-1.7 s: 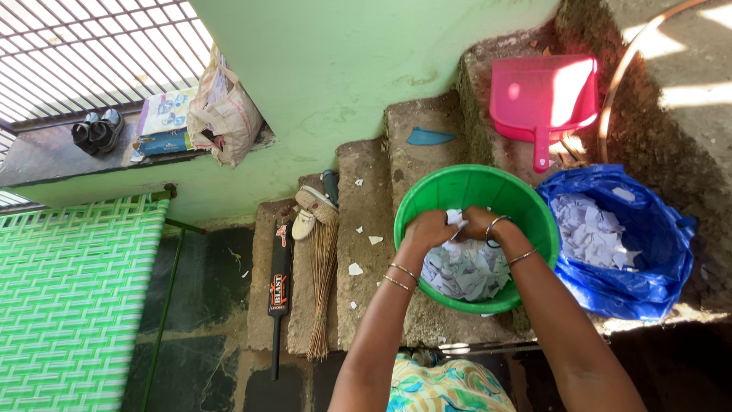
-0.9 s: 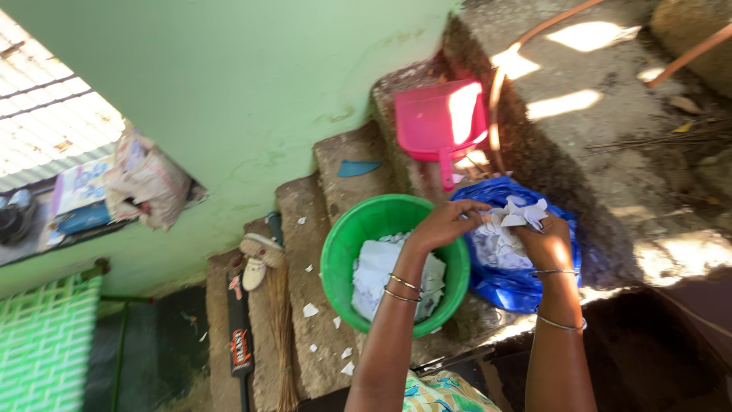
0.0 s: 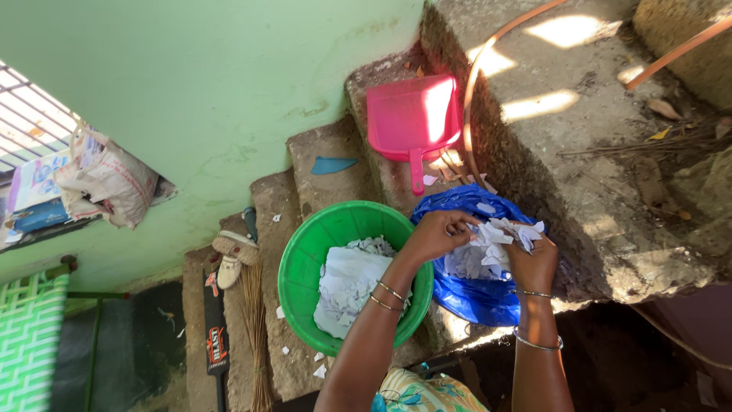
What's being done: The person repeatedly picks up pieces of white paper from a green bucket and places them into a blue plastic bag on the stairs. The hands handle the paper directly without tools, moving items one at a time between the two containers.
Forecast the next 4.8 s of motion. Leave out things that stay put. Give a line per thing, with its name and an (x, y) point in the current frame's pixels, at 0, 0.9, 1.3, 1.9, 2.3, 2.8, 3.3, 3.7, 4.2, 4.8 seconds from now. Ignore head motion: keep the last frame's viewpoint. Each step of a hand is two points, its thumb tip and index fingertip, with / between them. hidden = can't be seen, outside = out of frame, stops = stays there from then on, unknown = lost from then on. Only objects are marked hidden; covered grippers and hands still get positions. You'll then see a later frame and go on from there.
handful of white paper scraps: (510, 233) (513, 231) (512, 222) (510, 225) (503, 227) (513, 229) (515, 229) (509, 224) (488, 236) (494, 234)
left hand: (477, 237)/(481, 221) (478, 254)/(482, 217) (476, 236)/(471, 229) (476, 238)/(472, 222) (474, 231)/(463, 229) (468, 232)/(458, 227) (464, 226)/(468, 223) (471, 234)/(471, 212) (473, 237)/(473, 228) (475, 241)/(476, 217)
right hand: (500, 233)/(505, 224) (500, 230)/(504, 222) (498, 224)/(506, 223) (500, 224)/(503, 222) (492, 228)/(493, 227) (497, 228)/(498, 224) (501, 226)/(499, 222) (495, 228)/(495, 219) (480, 242)/(485, 228) (485, 239)/(487, 223)

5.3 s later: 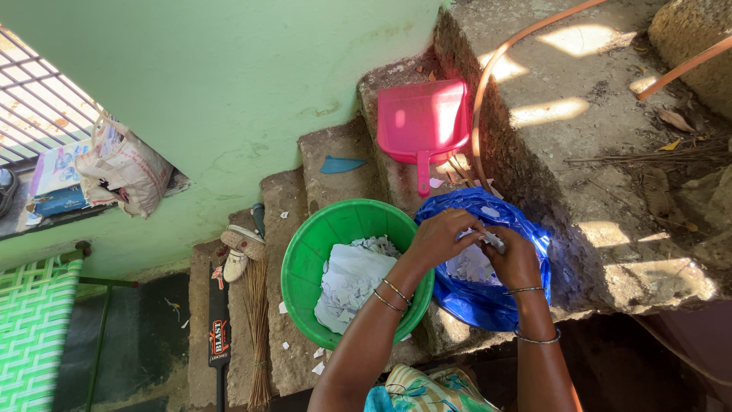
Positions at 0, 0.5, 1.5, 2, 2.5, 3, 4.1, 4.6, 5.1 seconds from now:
handful of white paper scraps: (491, 239) (506, 230) (495, 230) (507, 232) (505, 227) (506, 234) (511, 230) (506, 231) (506, 232)
left hand: (481, 238)/(477, 230) (468, 222)/(472, 217) (476, 236)/(482, 208) (470, 226)/(465, 222) (467, 225)/(462, 223) (471, 235)/(465, 224) (475, 239)/(466, 235) (484, 239)/(477, 220) (484, 237)/(475, 223)
right hand: (481, 244)/(486, 229) (498, 233)/(500, 221) (488, 236)/(496, 214) (494, 230)/(498, 223) (497, 225)/(503, 221) (492, 229)/(501, 219) (502, 224)/(507, 214) (496, 226)/(498, 217) (493, 226)/(492, 217)

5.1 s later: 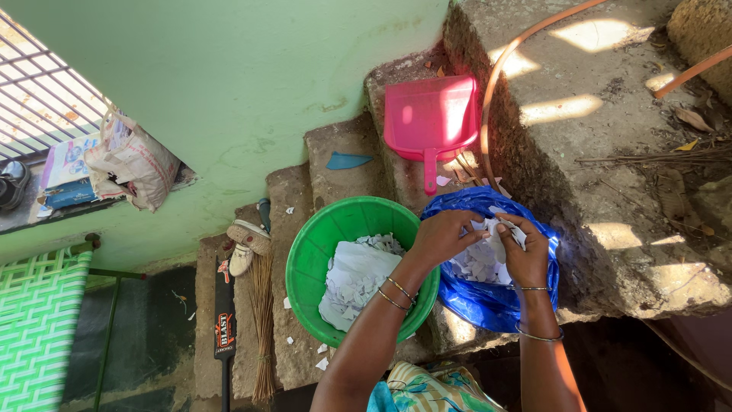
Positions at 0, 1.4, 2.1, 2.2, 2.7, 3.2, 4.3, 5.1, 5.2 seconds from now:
large white paper sheet: (359, 271) (359, 271) (359, 271) (359, 271) (359, 271) (359, 271) (375, 260) stops
left hand: (489, 236)/(480, 222) (485, 236)/(484, 217) (480, 229)/(475, 227) (479, 228)/(475, 225) (472, 225)/(480, 222) (457, 210)/(464, 203) (344, 269)/(345, 265) stops
right hand: (499, 225)/(498, 216) (507, 237)/(505, 210) (507, 228)/(504, 209) (508, 228)/(505, 209) (506, 214)/(501, 203) (492, 213)/(489, 202) (362, 310)/(349, 273) (373, 320)/(354, 294) (373, 320)/(355, 292)

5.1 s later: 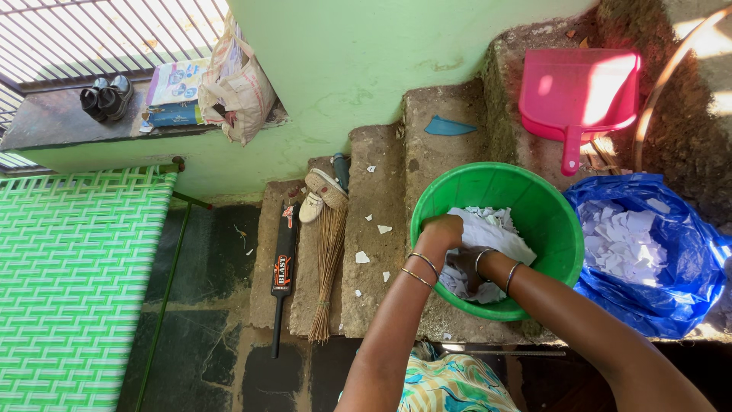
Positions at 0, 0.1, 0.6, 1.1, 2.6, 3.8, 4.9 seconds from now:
handful of white paper scraps: hidden hidden hidden hidden (544, 227) outside outside
left hand: (453, 237)/(453, 235) (452, 238)/(453, 235) (452, 239)/(453, 237) (449, 244)/(461, 236) (524, 218)/(522, 214) (687, 217)/(685, 197) (671, 240)/(673, 216)
right hand: (474, 296)/(453, 266) (474, 296)/(453, 264) (477, 298)/(465, 276) (476, 288)/(464, 274) (542, 227)/(545, 217) outside outside

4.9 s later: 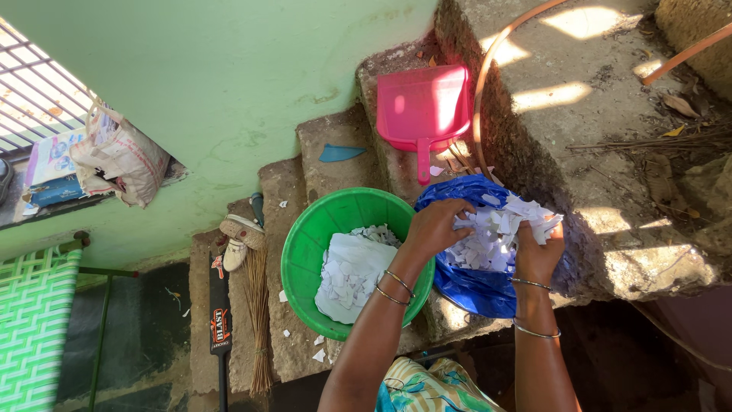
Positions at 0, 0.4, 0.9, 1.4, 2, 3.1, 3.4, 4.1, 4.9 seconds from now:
handful of white paper scraps: (526, 219) (520, 216) (521, 216) (523, 216) (522, 219) (505, 222) (509, 224) (525, 224) (519, 222)
left hand: (472, 234)/(470, 213) (483, 231)/(472, 229) (481, 241)/(482, 206) (481, 228)/(477, 224) (465, 215)/(459, 212) (482, 217)/(481, 212) (473, 210)/(472, 206) (466, 212)/(468, 204) (486, 219)/(477, 216)
right hand: (523, 220)/(529, 214) (519, 218)/(524, 211) (515, 219)/(529, 210) (513, 221)/(531, 209) (514, 222)/(522, 213) (498, 227)/(504, 217) (501, 227)/(505, 212) (508, 218)/(513, 211) (504, 215)/(509, 209)

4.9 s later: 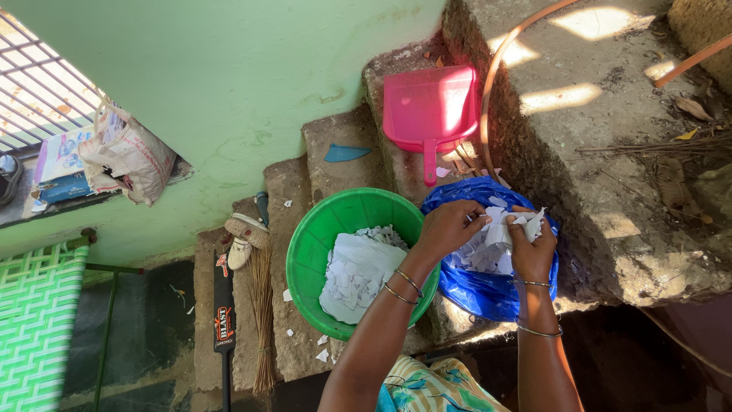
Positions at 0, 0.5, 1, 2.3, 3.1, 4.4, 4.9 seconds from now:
left hand: (491, 221)/(481, 218) (481, 213)/(475, 210) (467, 213)/(471, 210) (495, 241)/(494, 224) (469, 212)/(476, 206) (481, 222)/(476, 220) (472, 218)/(473, 214)

